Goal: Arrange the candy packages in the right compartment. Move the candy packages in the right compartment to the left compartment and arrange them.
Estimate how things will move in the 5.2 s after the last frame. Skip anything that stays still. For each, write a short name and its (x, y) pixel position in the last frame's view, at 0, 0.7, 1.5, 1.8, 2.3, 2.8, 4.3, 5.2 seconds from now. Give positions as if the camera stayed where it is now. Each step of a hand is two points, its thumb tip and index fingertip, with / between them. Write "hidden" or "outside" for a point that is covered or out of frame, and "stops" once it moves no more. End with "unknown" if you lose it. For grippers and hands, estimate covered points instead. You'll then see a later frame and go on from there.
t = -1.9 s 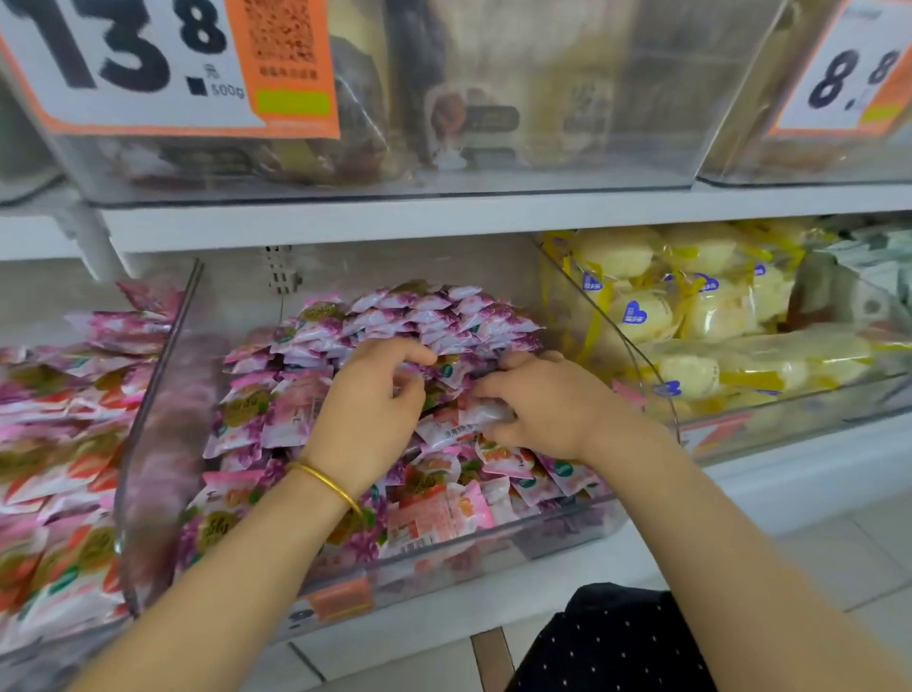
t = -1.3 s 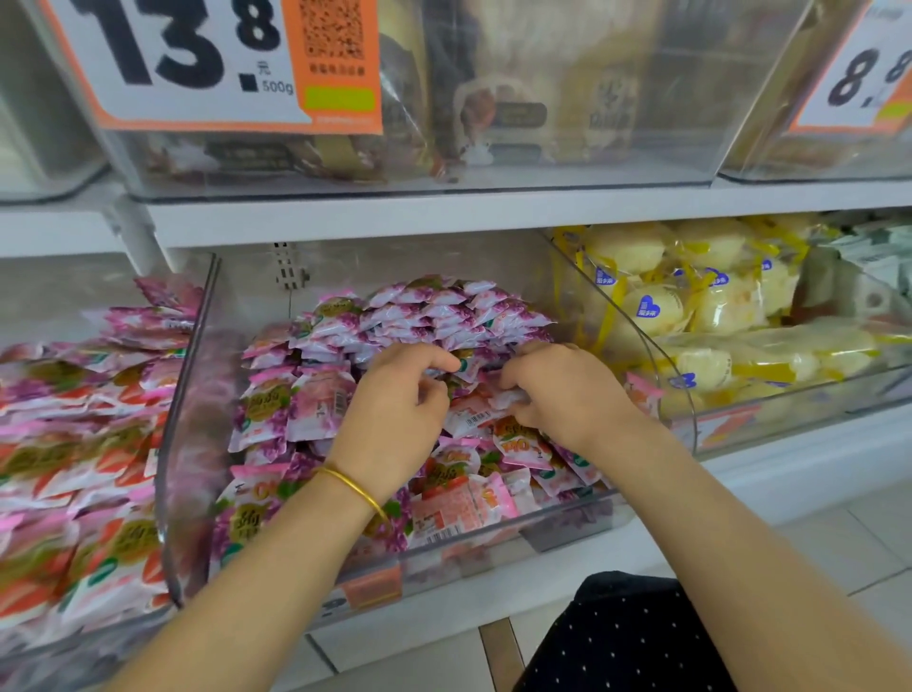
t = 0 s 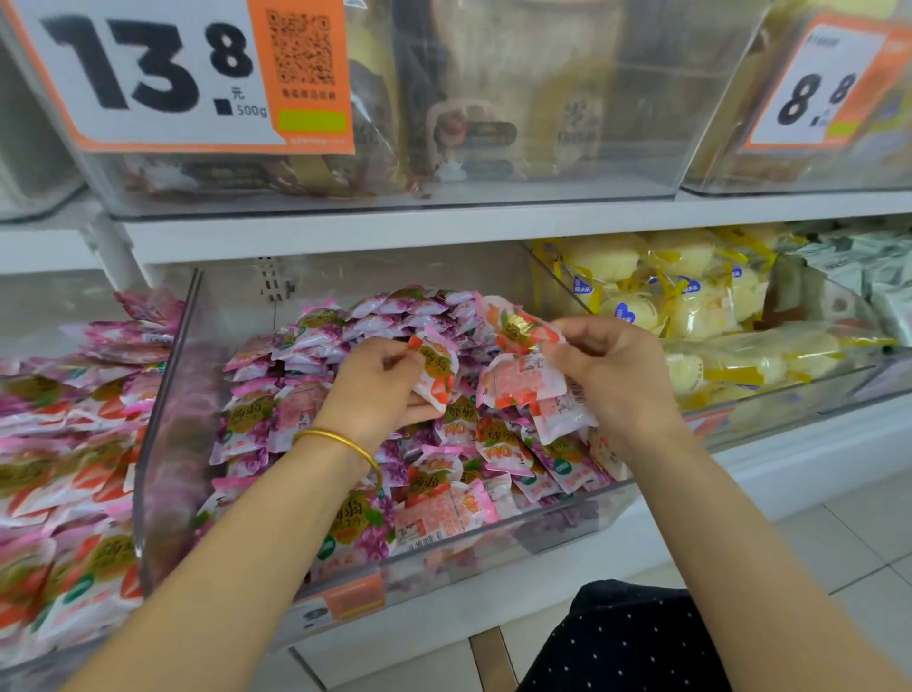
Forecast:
bunch of strawberry candy packets: (524, 368) (430, 391) (386, 409) (373, 414) outside outside outside outside
strawberry candy packet: (433, 371) hidden hidden hidden (102, 482) outside outside outside
left hand: (421, 355)/(425, 349) (390, 304)/(458, 338) (396, 359)/(424, 361) (379, 369)/(398, 369) outside/(98, 438) outside outside outside
right hand: (540, 338)/(538, 332) (449, 376)/(422, 354) (399, 414)/(413, 364) (419, 403)/(413, 358) outside/(22, 413) outside outside outside

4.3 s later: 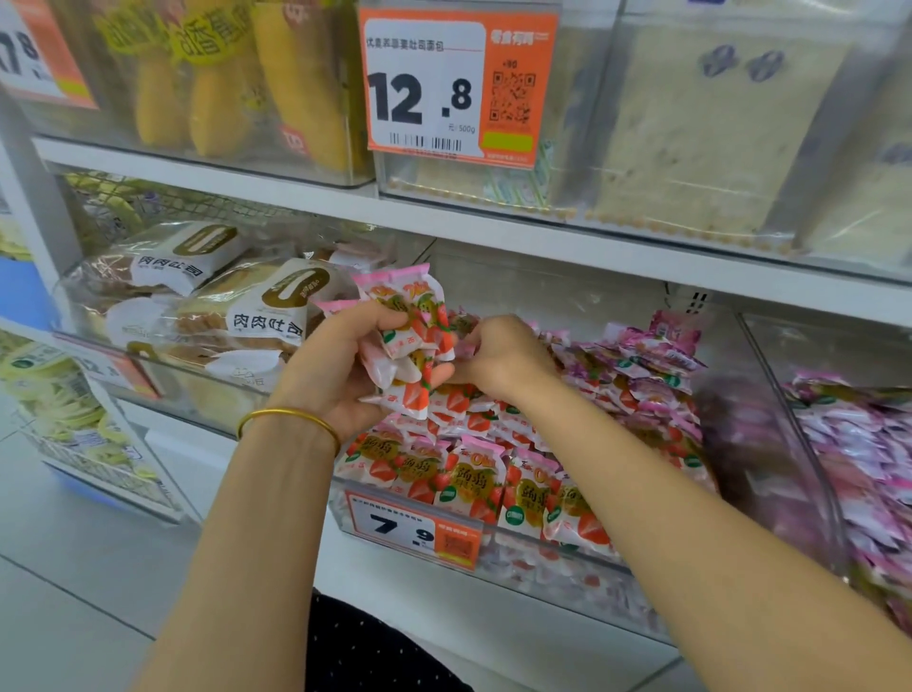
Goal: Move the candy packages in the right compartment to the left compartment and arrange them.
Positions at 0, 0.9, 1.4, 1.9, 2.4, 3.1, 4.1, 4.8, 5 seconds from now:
bunch of strawberry candy packets: (406, 340) (415, 376) (448, 368) (501, 361) (549, 370) (563, 381) hidden hidden hidden
left hand: (416, 321)/(428, 326) (429, 349)/(440, 326) (470, 356)/(482, 346) (537, 362)/(532, 338) (541, 340)/(535, 321) (572, 380)/(548, 371) outside outside outside
right hand: (441, 370)/(465, 369) (515, 341)/(524, 353) (517, 350)/(550, 367) (496, 334)/(488, 333) (621, 334)/(623, 349) (649, 410)/(601, 413) outside outside outside

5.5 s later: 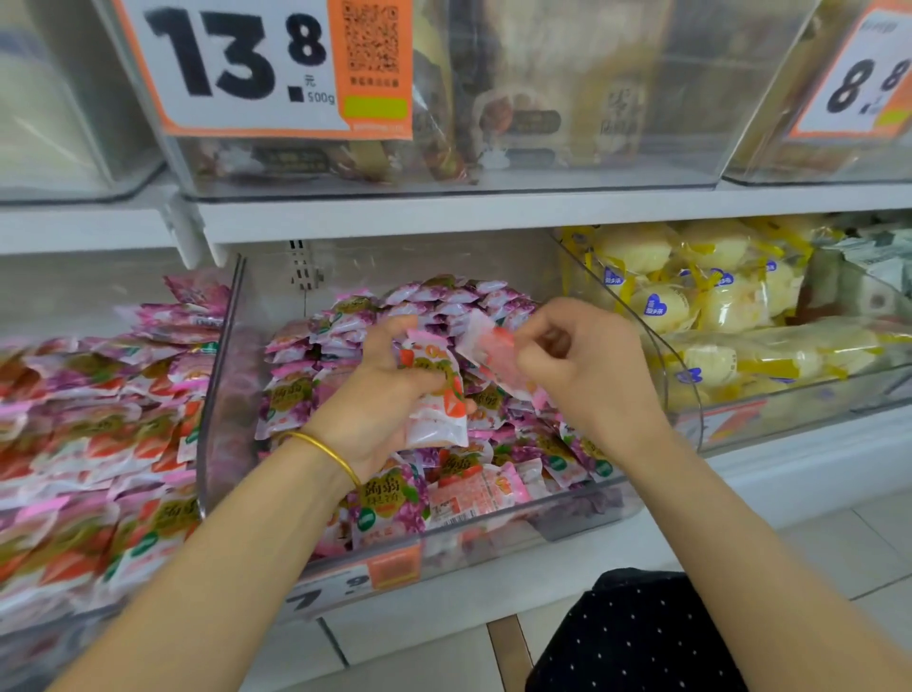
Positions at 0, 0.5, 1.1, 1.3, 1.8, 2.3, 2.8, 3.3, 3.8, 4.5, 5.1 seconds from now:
stack of strawberry candy packets: (432, 392) (407, 373) (396, 362) (398, 366) (454, 387) (420, 388) (402, 389) (482, 390) (448, 381) (168, 489) outside
strawberry candy packet: (496, 354) (426, 363) (405, 351) (408, 355) (445, 366) hidden hidden hidden hidden hidden hidden
pink strawberry candy packet: (477, 494) (468, 500) (461, 464) (489, 429) (494, 356) (440, 366) (417, 363) hidden hidden hidden hidden
pink strawberry candy packet: hidden hidden hidden (497, 494) (497, 494) (497, 494) (514, 408) (521, 355) (462, 364) (155, 481) outside
strawberry candy packet: hidden (630, 417) (630, 417) hidden hidden hidden hidden hidden (617, 411) (184, 488) outside
left hand: (448, 368)/(430, 318) (382, 342)/(356, 299) (361, 327)/(356, 314) (357, 324)/(348, 304) (446, 308)/(464, 322) (429, 331)/(426, 327) (402, 331)/(402, 329) (472, 308)/(496, 326) (454, 340)/(443, 334) (162, 426)/(145, 411) outside
right hand: (504, 337)/(513, 354) (462, 482)/(466, 421) (448, 504)/(421, 404) (476, 440)/(464, 372) (498, 343)/(526, 329) (500, 438)/(516, 437) (522, 396)/(541, 397) (544, 339)/(554, 356) (621, 404)/(611, 404) (273, 540)/(231, 435) outside

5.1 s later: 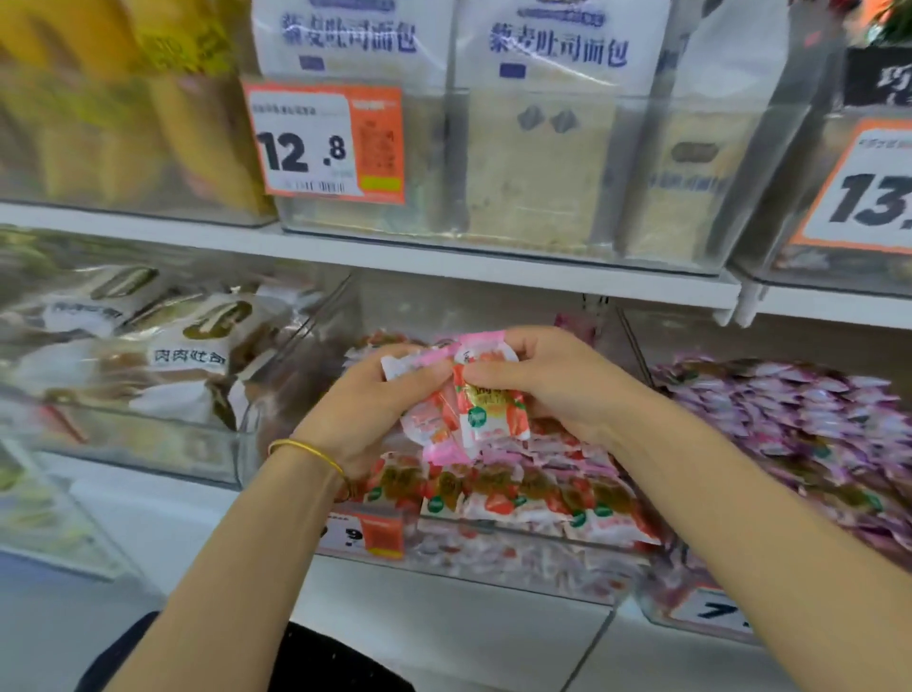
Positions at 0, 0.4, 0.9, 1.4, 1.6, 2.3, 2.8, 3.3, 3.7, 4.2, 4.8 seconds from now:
stack of strawberry candy packets: (430, 407) (290, 383) (246, 366) (237, 381) (252, 380) (338, 407) (384, 417) (398, 429) (366, 414) (373, 448) (396, 471)
pink strawberry candy packet: hidden hidden hidden hidden hidden hidden (432, 436) (468, 424) (437, 446) (430, 469) (494, 454)
pink strawberry candy packet: (430, 397) (315, 378) (286, 356) (288, 368) (294, 368) (399, 393) (468, 425) (507, 407) (476, 408) (461, 418) (495, 393)
strawberry candy packet: (489, 392) (439, 415) (320, 452) (316, 461) (318, 466) hidden hidden hidden hidden hidden hidden
left hand: (452, 366)/(459, 370) (319, 337)/(320, 331) (274, 313)/(287, 326) (279, 322)/(287, 327) (286, 323)/(298, 326) (365, 333)/(401, 359) (421, 423)/(409, 371) (451, 450)/(439, 381) (390, 408)/(380, 393) (395, 450)/(399, 417) (425, 481)/(425, 439)
right hand: (457, 375)/(461, 374) (425, 394)/(429, 386) (313, 421)/(326, 412) (360, 455)/(364, 404) (341, 488)/(307, 432) (381, 402)/(395, 380) (444, 422)/(443, 395) (487, 404)/(479, 379) (454, 409)/(455, 393) (457, 417)/(472, 420) (482, 409)/(488, 394)

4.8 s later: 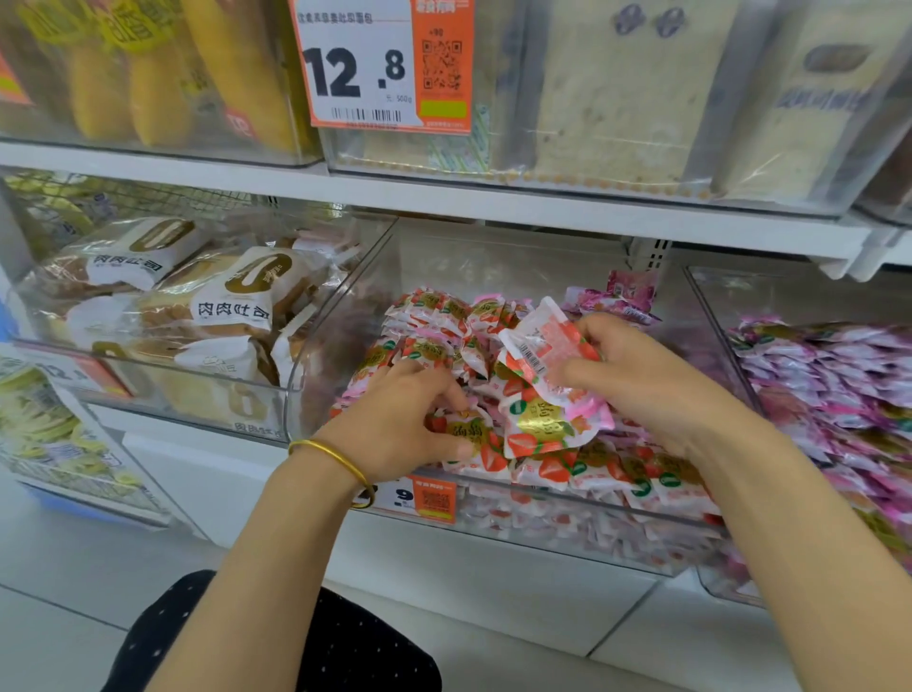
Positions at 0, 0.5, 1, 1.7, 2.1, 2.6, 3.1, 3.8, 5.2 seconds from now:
stack of strawberry candy packets: (463, 432) (495, 447) (495, 447) (495, 447) hidden hidden hidden hidden hidden
pink strawberry candy packet: (549, 418) (517, 370) (555, 388) hidden hidden hidden hidden hidden hidden
pink strawberry candy packet: (553, 354) (518, 336) (586, 358) (617, 376) (644, 420) (597, 457) stops
bunch of grape candy packets: (616, 298) (616, 298) (616, 298) (616, 298) (616, 298) (616, 298) (636, 298) (626, 314) (758, 336)
left hand: (474, 444)/(473, 401) (504, 422)/(497, 415) (489, 419)/(457, 431) (544, 408)/(520, 423) (570, 421)/(552, 414) (567, 440)/(568, 423) (628, 340)/(626, 244) (616, 326)/(616, 287) (681, 319)/(763, 293)
right hand: (537, 370)/(543, 355) (509, 357)/(514, 333) (579, 358)/(571, 359) (615, 346)/(631, 312) (623, 369)/(611, 369) (594, 417)/(580, 420) (763, 346)/(743, 331) (797, 359)/(793, 338) (879, 312)/(807, 336)

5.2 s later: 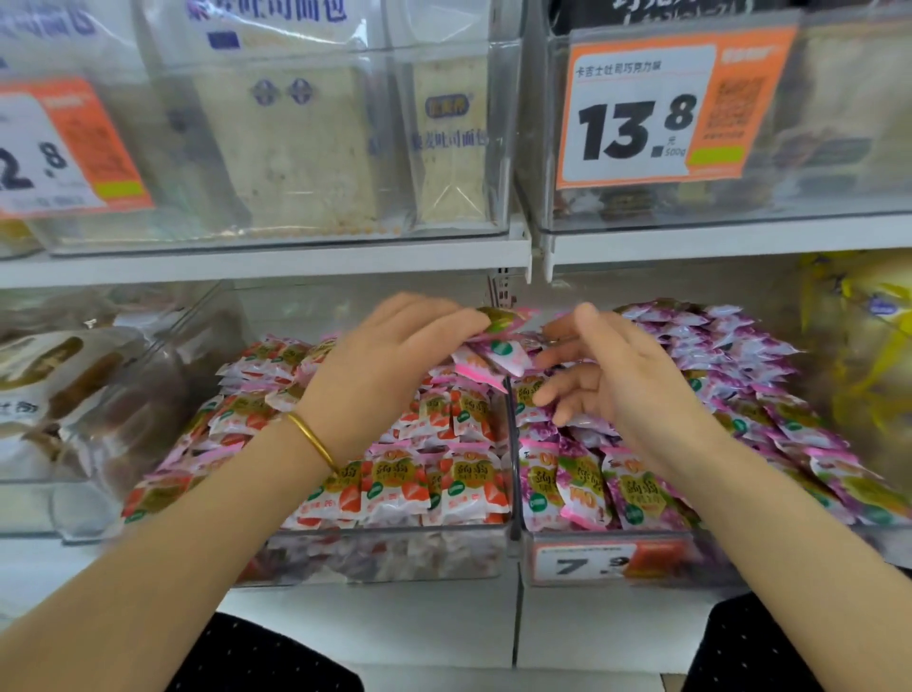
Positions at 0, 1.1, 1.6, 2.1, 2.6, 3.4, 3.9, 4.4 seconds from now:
bunch of grape candy packets: (496, 342) (777, 397) (824, 386) (826, 391) (830, 386) (846, 373) (870, 354) (819, 382)
grape candy packet: hidden (670, 377) (703, 446) (715, 488) (706, 493) stops
left hand: (428, 339)/(479, 306) (685, 408)/(632, 362) (714, 449)/(717, 399) (743, 468)/(735, 448) (729, 428)/(757, 442) (708, 409)/(708, 409) (712, 395)/(740, 402) (670, 410)/(660, 394)
right hand: (574, 306)/(542, 333) (757, 373)/(743, 340) (808, 360)/(784, 346) (816, 362)/(800, 347) (828, 355)/(804, 337) (849, 340)/(838, 329) (879, 328)/(847, 315) (824, 353)/(811, 349)

